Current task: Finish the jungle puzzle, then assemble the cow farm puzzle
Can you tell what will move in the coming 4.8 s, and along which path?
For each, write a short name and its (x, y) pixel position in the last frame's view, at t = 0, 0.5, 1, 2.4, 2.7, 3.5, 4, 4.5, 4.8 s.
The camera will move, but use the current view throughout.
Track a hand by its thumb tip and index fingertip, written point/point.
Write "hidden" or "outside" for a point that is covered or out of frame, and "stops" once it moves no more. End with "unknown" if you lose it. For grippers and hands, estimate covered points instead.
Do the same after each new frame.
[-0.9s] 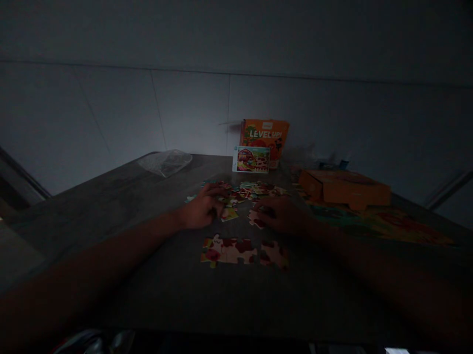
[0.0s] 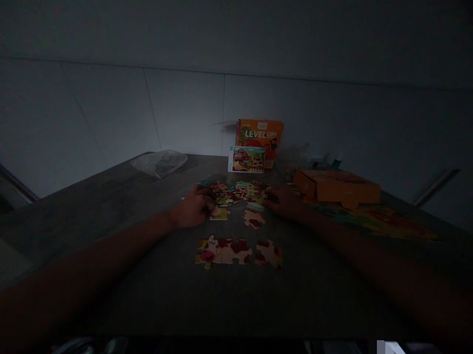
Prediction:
brown and pink puzzle piece with green edge: (269, 255) (269, 255) (267, 251) (255, 223) (254, 235) (248, 245) (248, 250) (247, 251) (254, 248)
left hand: (207, 210)/(211, 216) (206, 212)/(213, 219) (212, 213)/(220, 221) (226, 232)/(230, 231) (229, 252)/(236, 242) (226, 267)/(236, 246) (226, 267)/(233, 246) (227, 269)/(231, 246) (225, 268)/(229, 246)
right hand: (263, 201)/(266, 196) (262, 198)/(266, 195) (261, 240)/(262, 232) (254, 225)/(244, 216) (253, 228)/(245, 217) (249, 231)/(231, 230) (253, 272)/(241, 246) (252, 272)/(240, 249) (261, 262)/(248, 249)

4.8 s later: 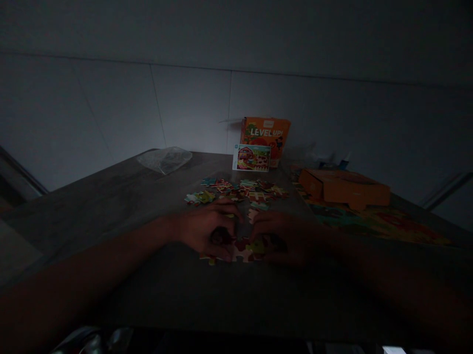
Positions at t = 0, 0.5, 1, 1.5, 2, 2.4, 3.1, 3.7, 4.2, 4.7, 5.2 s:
brown and pink puzzle piece with green edge: (259, 247) (262, 247) (262, 217) (282, 232) stops
left hand: (229, 266)/(234, 243) (229, 263)/(229, 243) (228, 263)/(230, 243) (226, 213)/(226, 207) (224, 213)/(222, 211) (227, 219)/(223, 214) (232, 218)/(236, 202) (226, 218)/(224, 215) (226, 219)/(228, 218) (223, 218)/(227, 219) (223, 212)/(227, 212)
right hand: (266, 261)/(253, 247) (268, 260)/(262, 248) (267, 226)/(265, 217) (273, 203)/(274, 202) (258, 229)/(262, 223) (260, 228)/(254, 224) (260, 228)/(254, 225) (259, 229)/(254, 225) (288, 192)/(282, 185) (284, 188)/(281, 185) (274, 199)/(271, 191)

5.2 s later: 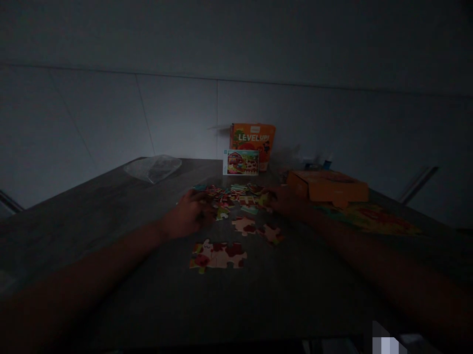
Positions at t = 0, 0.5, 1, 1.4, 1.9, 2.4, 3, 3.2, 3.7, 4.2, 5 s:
lime green and pink puzzle piece: (265, 201) (247, 229) (249, 254) (250, 258) (252, 262) (249, 263) (248, 263) (246, 261) (245, 261) (246, 261) (233, 275)
left hand: (214, 219)/(218, 218) (235, 234)/(231, 234) (224, 259)/(228, 248) (221, 271)/(225, 250) (220, 275)/(220, 248) (215, 250)/(215, 242) (210, 260)/(208, 253) (213, 256)/(210, 253) (214, 258)/(210, 254) (215, 261)/(221, 250) (195, 272)/(221, 249)
right hand: (264, 202)/(261, 195) (245, 222)/(241, 218) (250, 245)/(265, 247) (250, 252)/(260, 251) (253, 258)/(251, 251) (252, 258)/(250, 251) (250, 257)/(241, 250) (248, 255)/(241, 250) (248, 255)/(240, 252) (248, 245)/(243, 241) (245, 285)/(235, 256)

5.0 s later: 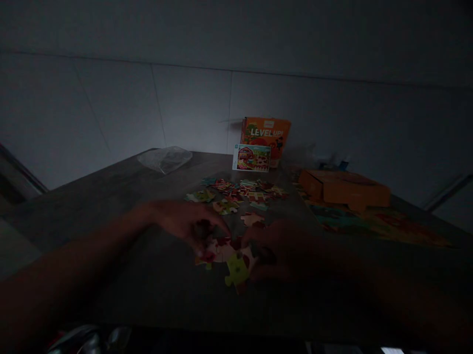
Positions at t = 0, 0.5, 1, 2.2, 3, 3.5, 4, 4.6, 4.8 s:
lime green and pink puzzle piece: (240, 268) (229, 273) (225, 272) (226, 274) (224, 271) stops
left hand: (203, 262)/(229, 242) (217, 249)/(237, 246) (221, 248)/(237, 249) (221, 264)/(235, 250) (221, 259)/(234, 250) (221, 259)/(234, 251) (219, 259)/(232, 244) (221, 257)/(220, 244) (214, 254)/(214, 240)
right hand: (253, 279)/(243, 250) (242, 292)/(241, 259) (235, 296)/(240, 263) (242, 300)/(248, 272) (241, 293)/(245, 269) (240, 283)/(245, 269) (255, 265)/(251, 257) (265, 253)/(270, 248) (265, 253)/(268, 245)

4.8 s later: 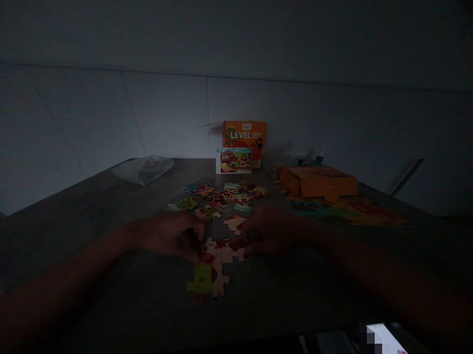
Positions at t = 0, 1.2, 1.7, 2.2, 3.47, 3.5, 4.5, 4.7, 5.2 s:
pink puzzle piece with brown spots: (236, 224) (236, 224) (236, 224) (236, 224) (237, 224) (237, 225) (252, 232) (253, 237) (240, 221)
left hand: (197, 264)/(197, 249) (198, 252)/(202, 247) stops
right hand: (249, 254)/(252, 246) (245, 232)/(246, 230) (258, 199)/(255, 191) (258, 191)/(260, 194) (241, 227)/(243, 221) (242, 227)/(243, 221) (254, 235)/(253, 224) (249, 243)/(259, 229) (239, 219)/(246, 215)

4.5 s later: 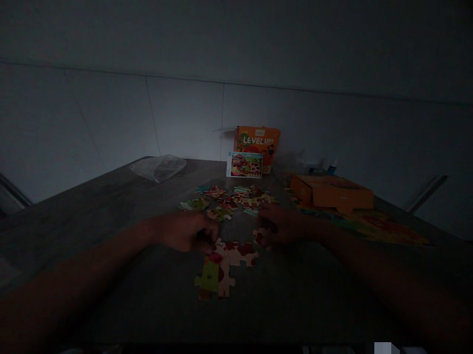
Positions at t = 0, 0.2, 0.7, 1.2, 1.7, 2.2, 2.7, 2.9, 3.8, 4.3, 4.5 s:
pink puzzle piece with brown spots: (262, 237) (264, 242) (253, 225) (242, 230) (241, 230) (253, 273) (250, 274) (247, 278) stops
left hand: (208, 252)/(211, 247) (208, 252)/(210, 246) (210, 251)/(211, 247) (211, 251)/(212, 247) (211, 251)/(211, 247) (211, 250)/(210, 247) (210, 250)/(208, 247) (211, 251)/(205, 246) (220, 265)/(233, 265) (225, 271)/(239, 278) (224, 271)/(236, 278)
right hand: (263, 240)/(262, 230) (259, 248)/(269, 234) (250, 223)/(256, 219) (242, 225)/(247, 226) (242, 225)/(246, 224) (247, 259)/(251, 253) (242, 256)/(253, 254) (243, 261)/(253, 259) (254, 273)/(278, 262) (255, 276)/(280, 268) (257, 276)/(281, 270)

